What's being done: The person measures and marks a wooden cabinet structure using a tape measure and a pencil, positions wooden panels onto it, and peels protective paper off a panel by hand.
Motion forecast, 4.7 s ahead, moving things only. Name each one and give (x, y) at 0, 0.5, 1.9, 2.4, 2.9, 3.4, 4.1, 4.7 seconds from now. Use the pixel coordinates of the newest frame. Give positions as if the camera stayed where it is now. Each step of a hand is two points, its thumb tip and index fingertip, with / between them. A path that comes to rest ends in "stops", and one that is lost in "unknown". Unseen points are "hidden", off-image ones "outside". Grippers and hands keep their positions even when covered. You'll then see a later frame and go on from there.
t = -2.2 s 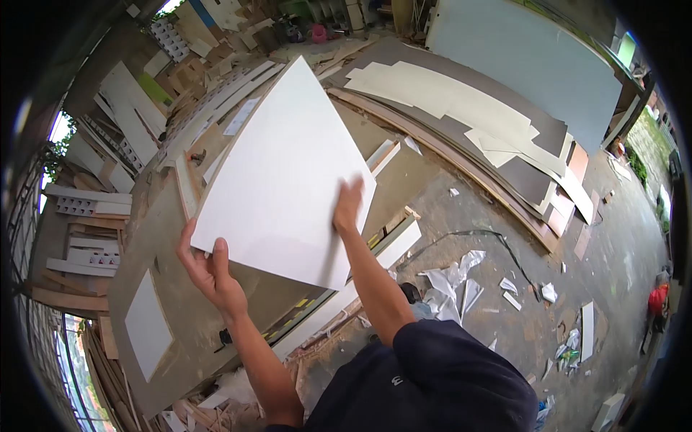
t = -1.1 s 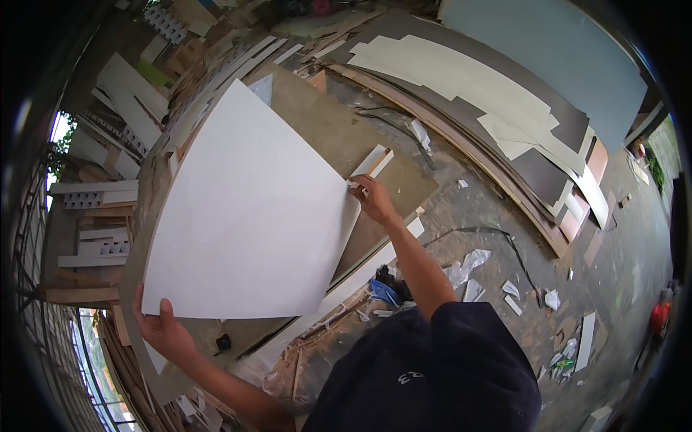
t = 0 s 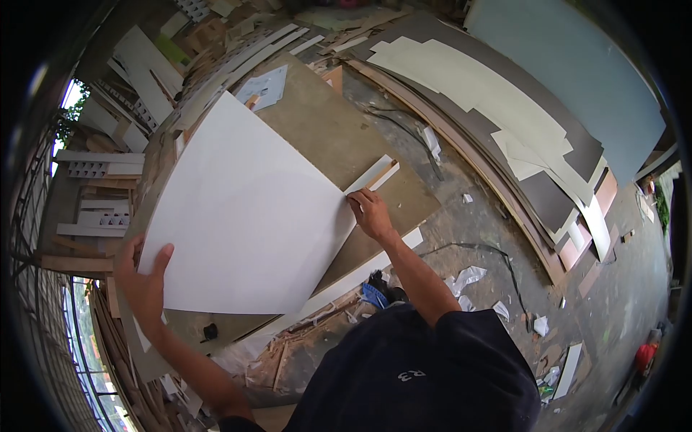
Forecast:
left hand: (164, 246)/(145, 236) (171, 245)/(148, 241) (177, 251)/(148, 246) stops
right hand: (352, 203)/(350, 196) (349, 233)/(348, 226) (352, 198)/(349, 197) (352, 201)/(349, 197) (358, 208)/(352, 202) (362, 214)/(358, 207) (360, 225)/(359, 221) (320, 348)/(318, 342)

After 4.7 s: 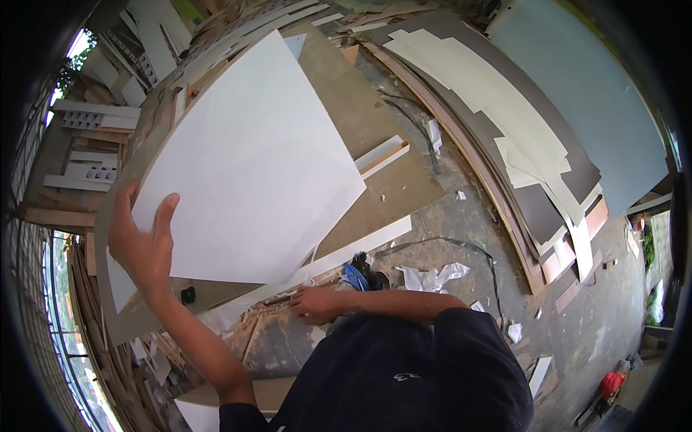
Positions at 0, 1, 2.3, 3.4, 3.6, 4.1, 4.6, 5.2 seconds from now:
large white laminated panel: (259, 171) (222, 209) (260, 179) (254, 180) (251, 192) (257, 181) (251, 180) (251, 179)
right hand: (305, 323)/(303, 316) (323, 302)/(325, 295) (345, 194)/(352, 186) (346, 197)/(346, 191) (329, 243)/(329, 237) (346, 204)/(350, 196) (349, 194)/(350, 186) (352, 192)/(351, 185)

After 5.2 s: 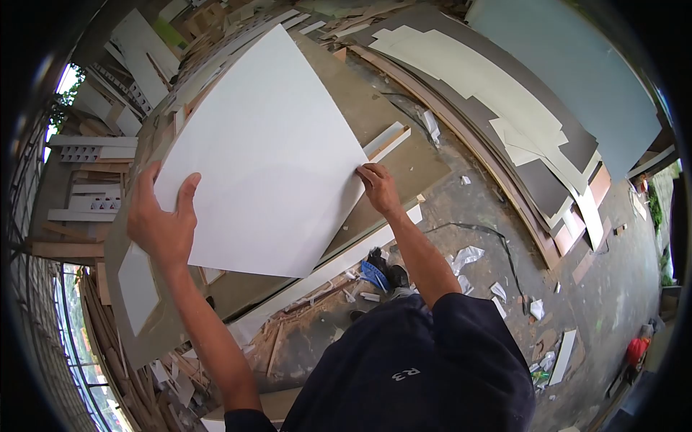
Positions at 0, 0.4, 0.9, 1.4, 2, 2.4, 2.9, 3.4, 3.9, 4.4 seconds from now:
large white laminated panel: (265, 165) (267, 166) (270, 170) (258, 181) (258, 179) (271, 167) stops
right hand: (361, 177)/(359, 170) (360, 193)/(358, 187) (327, 326)/(326, 320) (347, 324)/(353, 322) (400, 231)/(401, 226) (348, 189)/(357, 174) (347, 191)/(351, 183) (348, 188)/(353, 176) (351, 186)/(354, 177) (343, 200)/(344, 194)

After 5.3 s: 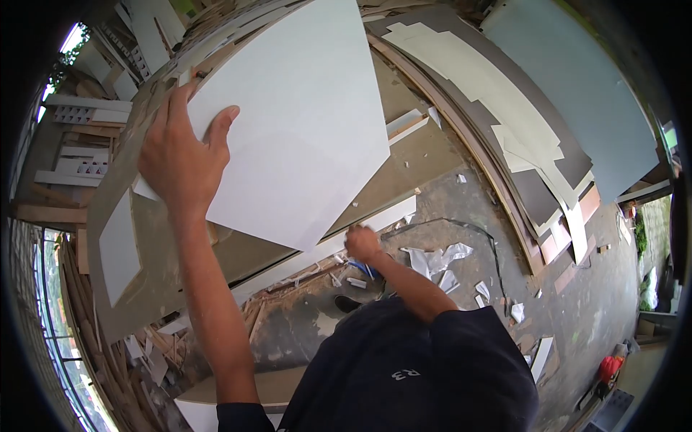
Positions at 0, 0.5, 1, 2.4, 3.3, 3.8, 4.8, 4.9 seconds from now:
large white laminated panel: (297, 130) (297, 124) (295, 123) (299, 133) (289, 124) (385, 163) (451, 213) (453, 213)
strip of white protective paper: hidden (350, 197) (351, 194) (297, 303) hidden hidden hidden hidden
left hand: (230, 108)/(193, 89) (226, 106)/(189, 89) (223, 104)/(187, 88) (225, 104)/(186, 90) (227, 112)/(192, 93) (344, 286)/(308, 202) (547, 207)/(529, 148) (587, 238)/(590, 173)
right hand: (348, 246)/(349, 243) (366, 159)/(372, 151) (366, 160)/(369, 154) (305, 340)/(309, 334) (332, 187)/(357, 177) (447, 97)/(442, 73) (511, 129)/(494, 112) (514, 130)/(496, 113)

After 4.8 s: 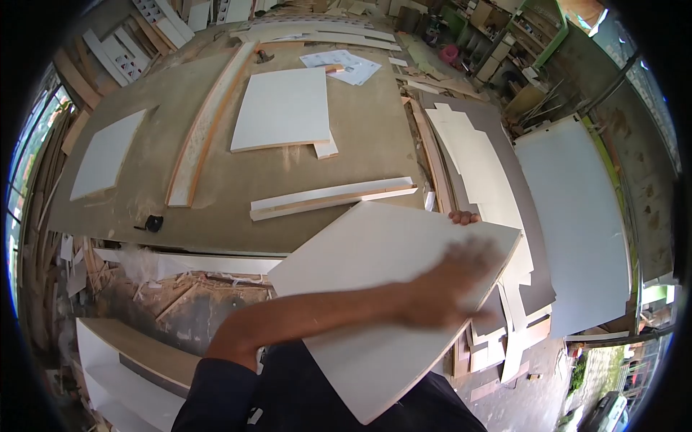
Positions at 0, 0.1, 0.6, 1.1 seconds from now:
large white laminated panel: (395, 286) (397, 287) (419, 294) (410, 288)
left hand: (478, 313)/(486, 260) (503, 351)/(531, 300) (356, 237)/(349, 218) (339, 317)/(341, 290)
right hand: (482, 239)/(474, 219) (484, 240)/(476, 221) (492, 242)/(482, 224) (502, 237)/(487, 220)

